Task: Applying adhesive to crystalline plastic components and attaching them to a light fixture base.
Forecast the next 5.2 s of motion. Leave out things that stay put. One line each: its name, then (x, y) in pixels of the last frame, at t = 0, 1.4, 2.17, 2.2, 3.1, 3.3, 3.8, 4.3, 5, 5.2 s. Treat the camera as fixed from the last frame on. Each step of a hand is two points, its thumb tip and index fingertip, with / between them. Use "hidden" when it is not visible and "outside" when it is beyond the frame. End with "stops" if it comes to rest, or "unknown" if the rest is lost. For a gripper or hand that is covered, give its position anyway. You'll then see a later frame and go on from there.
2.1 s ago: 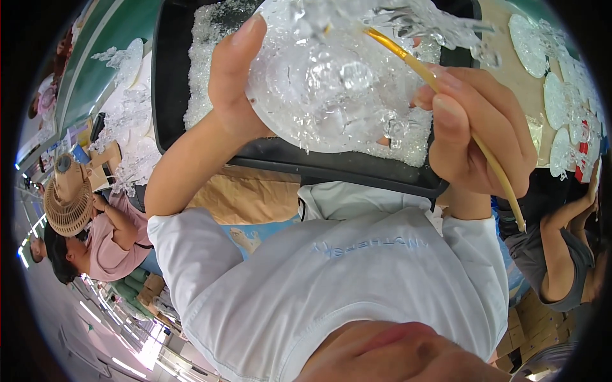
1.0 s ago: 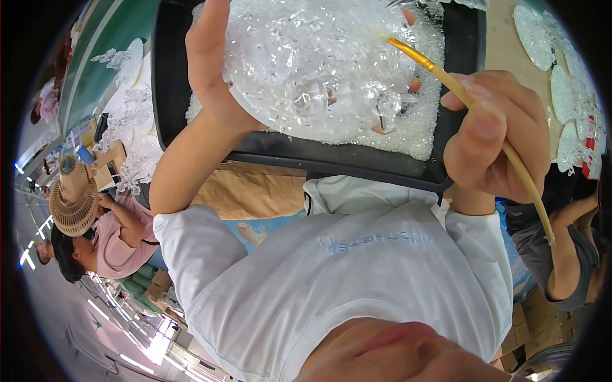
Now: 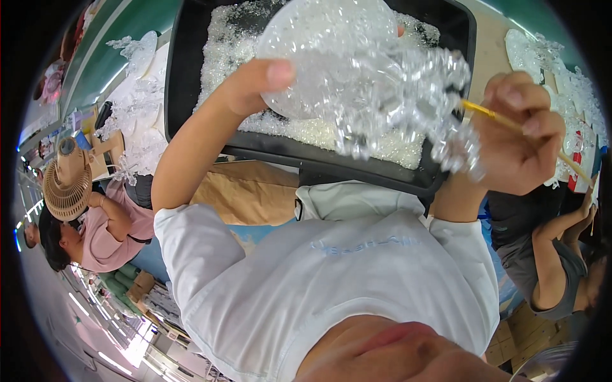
clear cross ornament on white base: (359, 74) (363, 120) (366, 132) (365, 131) (360, 142) (362, 136) (359, 142) (361, 127) (386, 68) (395, 55)
thin wooden brush with gold ferrule: (521, 129) (467, 149) (440, 155) (440, 155) (435, 175) (444, 177) (444, 179) (443, 163) (513, 116) (510, 120)
left hand: (264, 60)/(366, 17) (329, 167)/(408, 43) (309, 166)/(387, 69) (310, 170)/(389, 73) (335, 199)/(420, 103) (327, 192)/(410, 95) (306, 167)/(390, 77) (296, 160)/(370, 68) (345, 81)/outside (351, 65)/outside
right hand: (553, 140)/(528, 117) (410, 115)/(411, 96) (393, 127)/(393, 108) (391, 126)/(393, 107) (389, 137)/(395, 116) (391, 136)/(398, 117) (400, 141)/(392, 119) (406, 131)/(405, 108) (505, 90)/(476, 50) (464, 87)/(438, 41)

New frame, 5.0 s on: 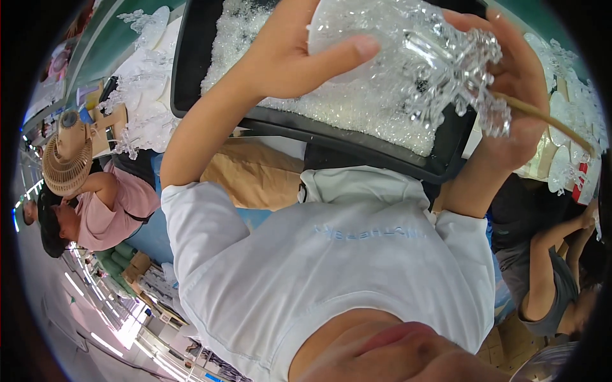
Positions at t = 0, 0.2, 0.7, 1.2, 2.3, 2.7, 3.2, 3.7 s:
clear cross ornament on white base: (406, 48) (418, 35) (407, 55) (369, 91) (364, 117) stops
thin wooden brush with gold ferrule: (531, 111) (530, 112) (536, 111) (541, 110) (453, 168) (439, 169) (458, 167) (452, 164)
left hand: (364, 55)/outside (370, 42)/outside (396, 42)/outside (409, 61)/(384, 35) (419, 70)/(378, 54) (419, 69)/(377, 54) (416, 67)/(366, 48) (419, 70)/(375, 52)
right hand: (524, 84)/(497, 42) (487, 73)/(461, 27) outside (553, 90)/(527, 62) (419, 147)/(430, 146) (409, 153)/(420, 148) (420, 148)/(431, 144) (417, 146)/(428, 143)

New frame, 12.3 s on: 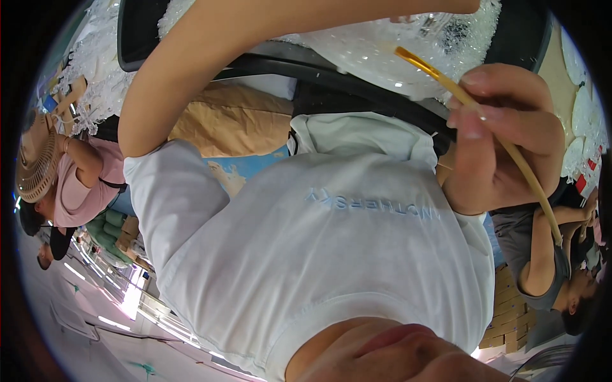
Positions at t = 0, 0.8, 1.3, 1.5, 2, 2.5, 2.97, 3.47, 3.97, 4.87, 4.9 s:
thin wooden brush with gold ferrule: (492, 126) (466, 124) (453, 121) (484, 131) (485, 137) (474, 144) (458, 163) (448, 161) (430, 168) (466, 160) (468, 160)
right hand: (469, 113)/(484, 111) (449, 117)/(469, 119) (451, 119)/(459, 121) (472, 122)/(486, 127) (468, 120)/(476, 126) (462, 126)/(468, 122) (417, 152)/(459, 156) (423, 134)/(458, 151) (425, 135)/(446, 158) (448, 142)/(469, 151) (448, 143)/(468, 153)

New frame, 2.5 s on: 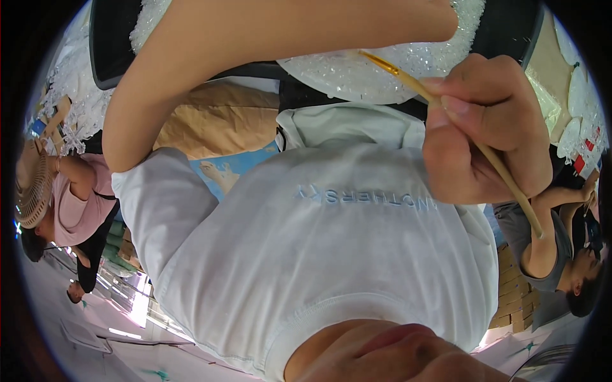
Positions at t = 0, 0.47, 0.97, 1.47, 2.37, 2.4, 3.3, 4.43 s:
thin wooden brush with gold ferrule: (464, 127) (448, 149) (437, 147) (418, 156) (457, 145) (458, 145) (453, 149) (455, 156)
right hand: (450, 109)/(456, 104) (403, 140)/(449, 142) (408, 121)/(447, 137) (411, 121)/(434, 145) (436, 127)/(459, 136) (436, 128)/(459, 137) (425, 156)/(462, 144) (443, 129)/(475, 133)

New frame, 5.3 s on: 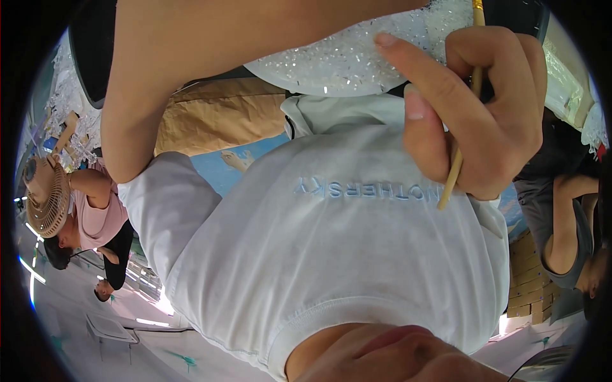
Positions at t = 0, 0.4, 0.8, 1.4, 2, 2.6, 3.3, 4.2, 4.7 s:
clear cross ornament on white base: (337, 50) (344, 49) (350, 44) (342, 41) (352, 31) outside outside (322, 20) (344, 25)
thin wooden brush with gold ferrule: (475, 91) (471, 88) (471, 88) (477, 86) (468, 85) (476, 110) (509, 125) (478, 130) (464, 129)
left hand: outside outside outside outside outside outside (328, 37)/outside unknown
right hand: (421, 101)/(385, 42) (419, 90)/(389, 44) (420, 89)/(396, 44) (425, 81)/(405, 38) (423, 82)/(405, 41) (426, 71)/(435, 41) (434, 86)/(448, 64) (465, 119)/(488, 111) (445, 123)/(478, 128)

